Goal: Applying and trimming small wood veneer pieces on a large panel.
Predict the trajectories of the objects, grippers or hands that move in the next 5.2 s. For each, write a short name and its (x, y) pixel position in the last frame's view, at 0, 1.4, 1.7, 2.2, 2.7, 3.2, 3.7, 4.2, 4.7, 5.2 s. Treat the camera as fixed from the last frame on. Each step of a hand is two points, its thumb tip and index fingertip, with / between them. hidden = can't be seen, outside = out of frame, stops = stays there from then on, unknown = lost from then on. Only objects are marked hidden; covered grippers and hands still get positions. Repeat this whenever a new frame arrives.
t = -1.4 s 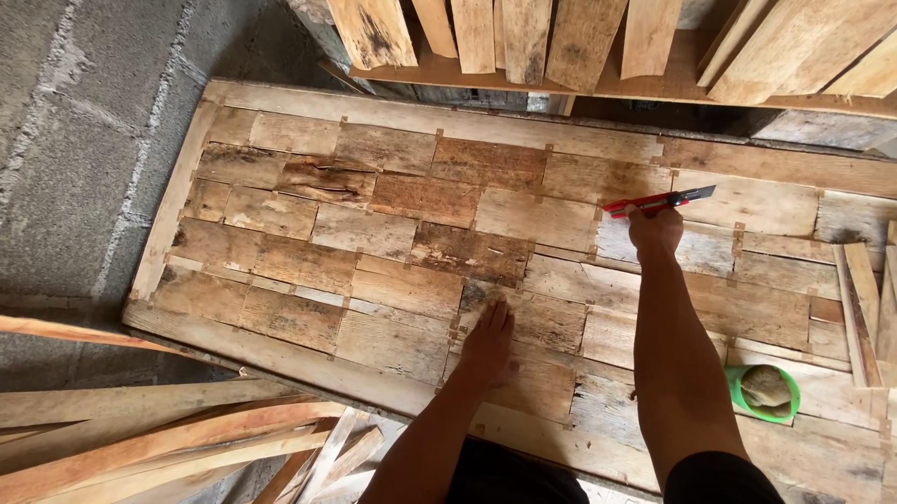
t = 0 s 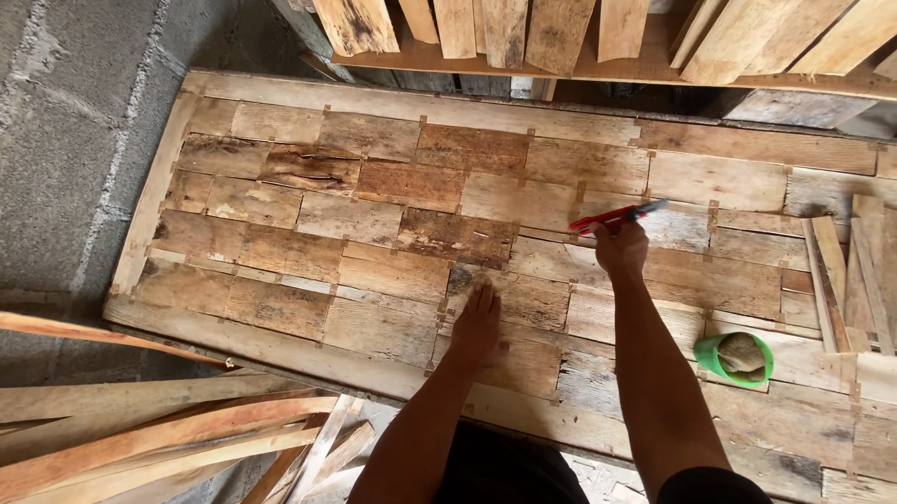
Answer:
red utility knife: (618, 216) (609, 275) (606, 307) (615, 337) (557, 371) (639, 482) (815, 500) (871, 495) (853, 486) (843, 477)
green cup with sponge: (736, 358) (736, 358) (736, 358) (736, 358) (736, 358) (736, 358) (736, 358) (736, 358) (741, 371) (690, 320)
left hand: (508, 345)/(494, 288) (533, 403)/(501, 337) (529, 418)/(502, 349) (521, 476)/(498, 405) (497, 503)/(482, 435) (490, 495)/(479, 443) (544, 479)/(526, 453) (728, 434)/(710, 381) (750, 398)/(731, 349) (711, 340)/(681, 299)
right hand: (590, 225)/(601, 231) (595, 279)/(604, 278) (585, 319)/(594, 320) (584, 346)/(592, 344) (537, 383)/(551, 377) (612, 481)/(610, 475) outside/(783, 501) outside/(838, 502) (826, 500)/(825, 495) (816, 490)/(819, 493)

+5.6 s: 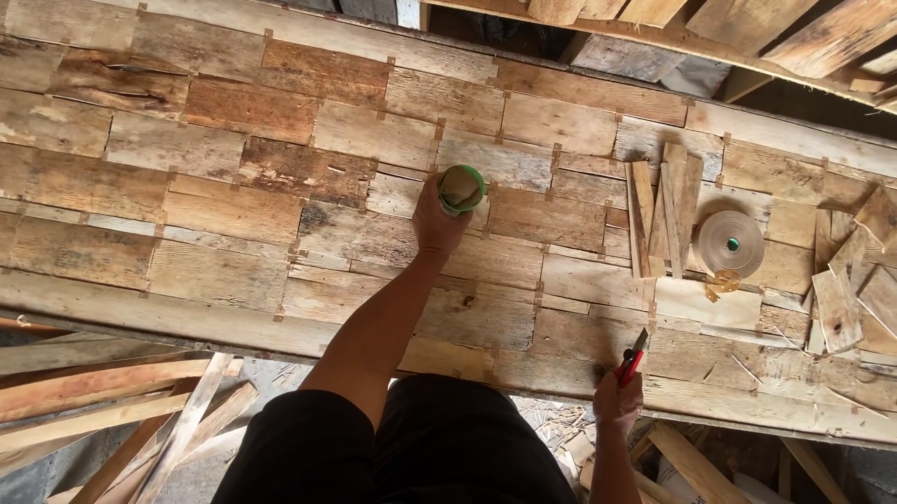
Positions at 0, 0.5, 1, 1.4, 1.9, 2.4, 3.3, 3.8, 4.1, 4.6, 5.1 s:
red utility knife: (632, 360) (628, 359) (623, 354) (634, 350) (639, 340) (638, 354) (634, 355) (636, 357) (637, 345) (647, 326) (647, 326)
green cup with sponge: (460, 189) (456, 188) (441, 190) stops
bundle of long veneer strips: (663, 213) (663, 213) (663, 213) (663, 213) (663, 213) (676, 204) (655, 197) (628, 204) (609, 251) (659, 262) (629, 273)
left hand: (472, 206)/(445, 173) (469, 212)/(436, 170) (506, 307)/(497, 269) (542, 299)/(530, 264) (677, 244)/(634, 220) (707, 251)/(661, 210) (677, 257)/(652, 232) (661, 243)/(634, 230) (635, 277)/(624, 272) (666, 319)/(648, 288) (633, 298)/(621, 256)
right hand: (615, 372)/(616, 376) (613, 371)/(613, 373) (606, 373)/(608, 370) (634, 358)/(638, 365) (678, 357)/(689, 347) (694, 366)/(707, 353) (698, 374)/(709, 357) (691, 378)/(707, 360) (686, 365)/(704, 354) (672, 300)/(685, 270) (638, 285)/(648, 257)

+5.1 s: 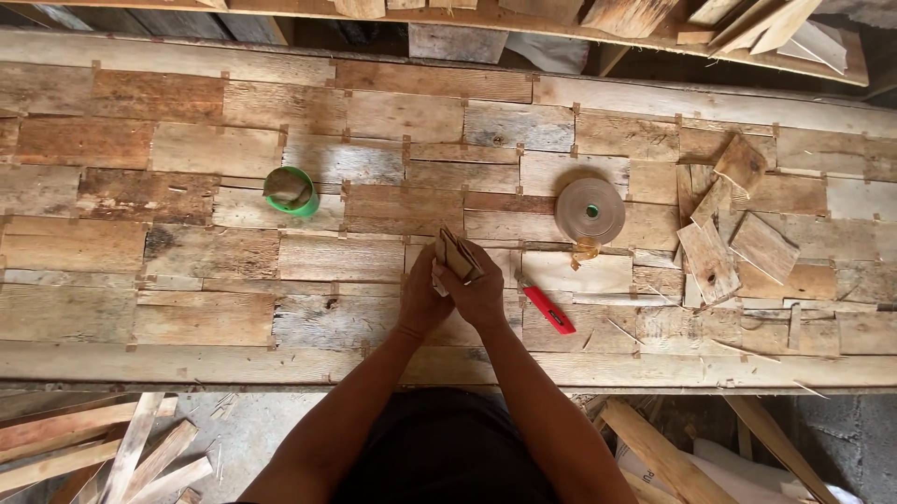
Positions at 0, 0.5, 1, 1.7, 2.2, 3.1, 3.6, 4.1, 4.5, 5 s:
bundle of long veneer strips: (457, 258) (455, 265) (445, 279) (458, 267) (397, 262) hidden hidden hidden hidden hidden
left hand: (461, 281)/(439, 241) (458, 286)/(448, 260) (457, 289)/(456, 276) (475, 256)/(469, 249) (403, 243)/(423, 239) (361, 355)/(357, 356) unknown
right hand: (438, 267)/(451, 239) (436, 274)/(447, 251) (458, 301)/(478, 260) (499, 309)/(509, 281) (439, 306)/(443, 278) unknown

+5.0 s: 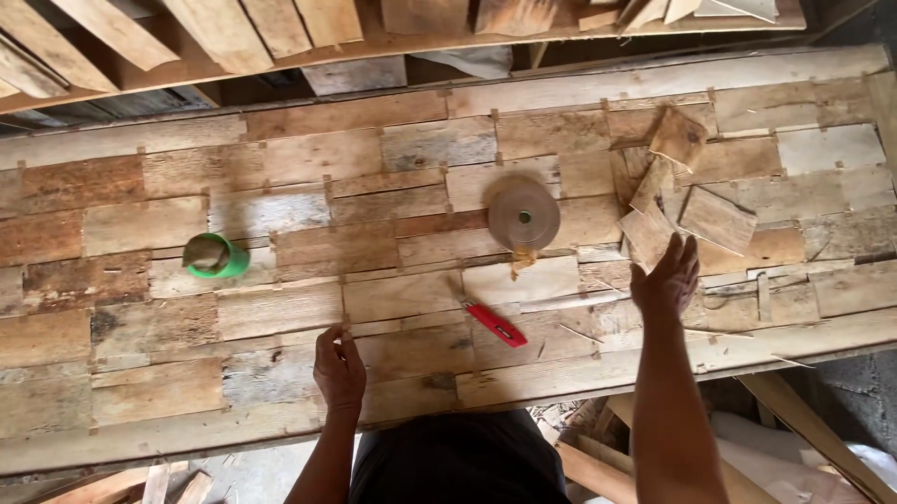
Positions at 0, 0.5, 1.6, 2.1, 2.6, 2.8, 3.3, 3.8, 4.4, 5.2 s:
pale speckled veneer rectangle: (649, 237) (632, 272) (527, 323) (540, 325) (548, 324) (550, 328) (533, 318) stops
tan veneer square: (718, 220) (718, 220) (718, 220) (718, 220) (718, 220) (718, 220) (717, 240) (687, 237) (637, 225) (669, 206)
small narrow veneer offcut: (649, 185) (649, 185) (659, 210) (678, 227) (679, 235) (679, 235) (679, 235) (633, 228) (611, 225) (635, 223)
long mottled veneer piece: (628, 182) (628, 182) (628, 182) (628, 182) (628, 182) (628, 182) (628, 182) (628, 182) (631, 238) (663, 218)
left hand: (346, 334)/(344, 328) (439, 352)/(424, 331) (532, 313)/(524, 305) (546, 314)/(535, 303) (544, 319)/(536, 309) (546, 320)/(538, 310) (526, 312)/(519, 306) stops
right hand: (630, 264)/(677, 231) (626, 309)/(664, 255) (622, 235)/(638, 213) (634, 242)/(663, 219) (701, 266)/(719, 229) (676, 272)/(716, 226) (676, 267)/(710, 216) (655, 252)/(700, 229) (610, 237)/(648, 222) (642, 218)/(663, 200)

